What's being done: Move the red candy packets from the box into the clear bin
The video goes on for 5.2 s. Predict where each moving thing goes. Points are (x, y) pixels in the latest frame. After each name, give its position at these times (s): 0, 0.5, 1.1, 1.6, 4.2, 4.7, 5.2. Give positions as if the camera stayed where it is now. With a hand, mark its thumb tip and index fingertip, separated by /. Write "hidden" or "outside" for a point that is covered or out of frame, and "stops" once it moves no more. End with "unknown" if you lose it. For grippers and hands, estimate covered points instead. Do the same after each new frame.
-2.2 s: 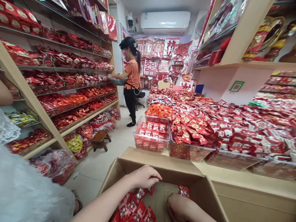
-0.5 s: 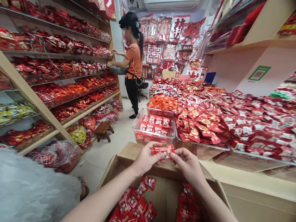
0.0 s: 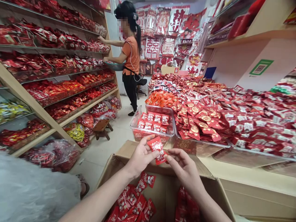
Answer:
red candy packet: (157, 150) (155, 128) hidden hidden hidden hidden hidden
left hand: (161, 152)/(156, 137) (157, 130)/(156, 117) (166, 128)/(166, 124) (163, 127)/(163, 127) unknown
right hand: (167, 160)/(166, 155) (163, 161)/(162, 162) (162, 167)/(159, 169) (162, 171)/(157, 170) unknown

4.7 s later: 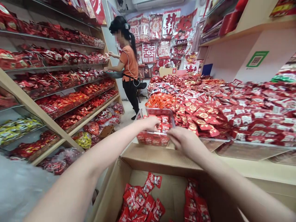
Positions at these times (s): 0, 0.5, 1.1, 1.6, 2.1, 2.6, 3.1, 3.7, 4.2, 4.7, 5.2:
red candy packet: hidden hidden hidden hidden hidden (171, 194) (167, 155) (167, 155) (166, 157) (166, 156) (161, 155)
left hand: (159, 129)/(160, 126) (155, 132)/(155, 128) (152, 128)/(153, 128) (172, 200)/(175, 200) (164, 185)/(169, 185) (164, 182)/(169, 180) (171, 166)/(167, 148) (166, 162)/(167, 150) (168, 158)/(169, 156) (161, 148)/(162, 144) (165, 157)/(159, 140)
right hand: (168, 136)/(165, 137) (162, 128)/(161, 128) (171, 128)/(171, 131) (184, 195)/(181, 187) (183, 191)/(182, 189) (176, 200)/(173, 200) (172, 154)/(178, 157) (172, 155)/(172, 157) (171, 156)/(172, 161) (171, 162)/(165, 160) (167, 158)/(168, 156)

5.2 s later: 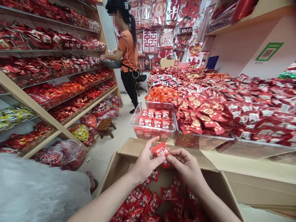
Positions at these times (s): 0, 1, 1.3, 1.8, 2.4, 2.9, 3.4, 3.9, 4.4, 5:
red candy packet: (161, 153) (160, 145) (146, 111) hidden hidden hidden hidden hidden hidden hidden
red candy packet: hidden hidden hidden hidden hidden hidden hidden (149, 170) (161, 150) (161, 149)
left hand: (166, 156)/(159, 137) (150, 142)/(147, 128) (133, 137)/(134, 134) (136, 142)/(138, 139) (136, 141)/(138, 138) (135, 141)/(138, 138) (136, 141)/(138, 138) (136, 137)/(142, 135) (161, 151)/(164, 147) (149, 142)/(155, 139)
right hand: (168, 157)/(169, 154) (165, 144)/(170, 147) (146, 108)/(148, 110) (144, 114)/(146, 112) (146, 111)/(145, 111) (137, 197)/(141, 200) (162, 195)/(158, 195) (146, 184)/(145, 154) (165, 147)/(166, 145) (168, 157)/(165, 155)

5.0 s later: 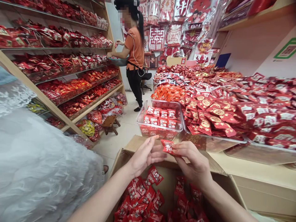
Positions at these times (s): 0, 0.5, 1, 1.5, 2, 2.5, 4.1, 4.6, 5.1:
red candy packet: (168, 147) (163, 148) (173, 113) (146, 118) hidden hidden hidden hidden hidden
red candy packet: hidden hidden hidden hidden hidden hidden (165, 199) (179, 143) (176, 152)
left hand: (155, 140)/(161, 136) (164, 152)/(158, 136) (151, 141)/(151, 134) (151, 146)/(154, 141) (145, 138)/(150, 135) (147, 124)/(148, 120) (174, 181)/(179, 172) (183, 152)/(184, 141) (182, 157)/(184, 146)
right hand: (175, 156)/(172, 154) (168, 152)/(169, 143) (171, 117)/(175, 114) (144, 119)/(147, 120) (152, 123)/(151, 119) (154, 123)/(156, 121) (163, 206)/(160, 189) (178, 145)/(175, 145) (182, 151)/(181, 147)

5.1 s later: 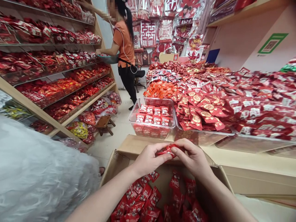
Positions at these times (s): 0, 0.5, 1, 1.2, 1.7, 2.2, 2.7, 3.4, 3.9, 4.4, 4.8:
red candy packet: (168, 150) (170, 148) (169, 149) (168, 150) (165, 162) (167, 153) (164, 153) (145, 136) (132, 131) (132, 130) (138, 134)
left hand: (174, 156)/(176, 144) (164, 145)/(165, 144) (167, 151)/(167, 140) (167, 150)/(170, 145) (166, 148)/(173, 145) (169, 151)/(167, 139) (166, 148)/(165, 145) (144, 132)/(143, 130) (129, 126)/(130, 125) (129, 125)/(130, 125) (136, 129)/(136, 128)
right hand: (174, 150)/(173, 146) (180, 146)/(179, 149) (181, 146)/(180, 150) (179, 149)/(177, 152) (177, 158)/(175, 154) (173, 150)/(173, 154) (167, 158)/(169, 152) (162, 128)/(161, 127) (154, 115)/(154, 112) (153, 108)/(153, 109) (140, 140)/(145, 139)

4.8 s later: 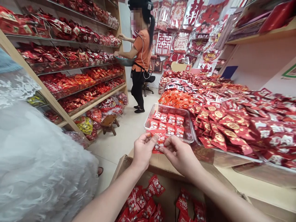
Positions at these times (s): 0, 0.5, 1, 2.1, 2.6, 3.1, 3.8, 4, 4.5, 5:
red candy packet: (158, 141) (174, 116) hidden hidden hidden hidden hidden hidden hidden hidden
red candy packet: hidden hidden hidden hidden hidden (175, 198) (183, 161) (183, 163) (186, 160) (186, 170)
left hand: (157, 136)/(155, 135) (158, 138)/(158, 136) (161, 141)/(162, 139) (167, 147)/(168, 145) (170, 151)/(173, 150) (178, 157)/(181, 155) (183, 153)/(182, 147) (175, 145)/(182, 146) (190, 166)/(182, 145) (192, 172)/(188, 155)
right hand: (161, 149)/(166, 149) (171, 118)/(177, 118) unknown

